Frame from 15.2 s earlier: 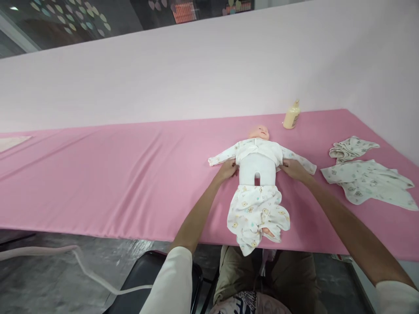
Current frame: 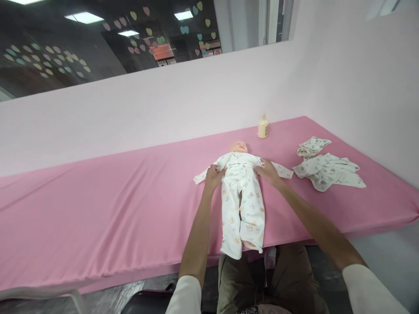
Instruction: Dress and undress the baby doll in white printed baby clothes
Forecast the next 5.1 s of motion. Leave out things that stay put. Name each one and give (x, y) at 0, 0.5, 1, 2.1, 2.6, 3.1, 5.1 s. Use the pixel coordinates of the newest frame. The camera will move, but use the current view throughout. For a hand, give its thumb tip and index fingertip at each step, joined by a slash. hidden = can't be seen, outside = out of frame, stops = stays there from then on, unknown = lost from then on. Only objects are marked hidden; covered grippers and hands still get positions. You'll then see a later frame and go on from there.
white printed baby shirt: (240, 162) (239, 163) (239, 166) (246, 174) (244, 173) (241, 176) (240, 174)
left hand: (226, 168)/(221, 168) (213, 171)/(215, 171) (224, 179)/(229, 178) (232, 160)/(236, 160) (233, 156)/(234, 151) (234, 159)/(235, 160) (231, 162)/(231, 167)
right hand: (256, 168)/(257, 165) (257, 169)/(253, 170) (250, 175)/(246, 176) (230, 156)/(231, 155) (235, 153)/(237, 155) (237, 156)/(239, 159) (237, 160)/(237, 163)

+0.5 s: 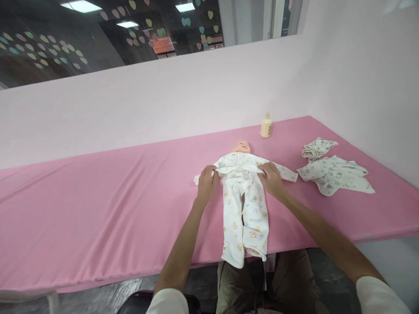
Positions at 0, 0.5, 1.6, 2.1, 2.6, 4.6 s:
white printed baby shirt: (242, 164) (242, 167) (248, 175) (247, 174) (243, 177) (242, 175)
left hand: (214, 172)/(217, 171) (227, 181)/(231, 180) (235, 160)/(238, 160) (235, 156)/(236, 150) (236, 159)/(238, 160) (233, 163)/(233, 168)
right hand: (261, 171)/(257, 172) (254, 177)/(249, 178) (232, 156)/(233, 154) (237, 153)/(240, 155) (240, 156)/(242, 159) (240, 161)/(240, 163)

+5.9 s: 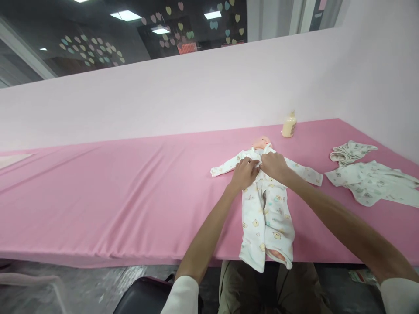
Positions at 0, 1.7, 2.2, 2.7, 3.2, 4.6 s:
white printed baby shirt: (262, 167) (263, 164) (261, 162) (253, 167) (254, 168) (274, 168)
left hand: (257, 169)/(259, 164) (233, 157)/(227, 157) (236, 153)/(232, 153) (229, 161)/(222, 163) (224, 162)/(221, 164) (221, 162)/(223, 164)

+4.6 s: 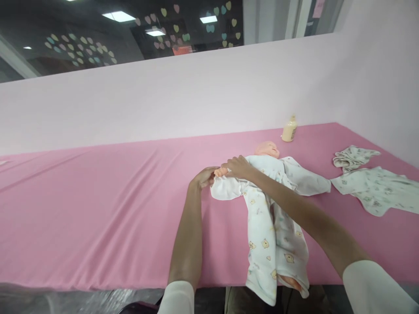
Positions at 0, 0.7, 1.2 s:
baby doll: (269, 187) (265, 183) (261, 183)
white printed baby shirt: (278, 175) (294, 177) hidden
left hand: (222, 169)/(224, 171) (255, 155)/(256, 156) (281, 169)/(284, 166)
right hand: (226, 174)/(225, 169) (326, 178)/(329, 186) unknown

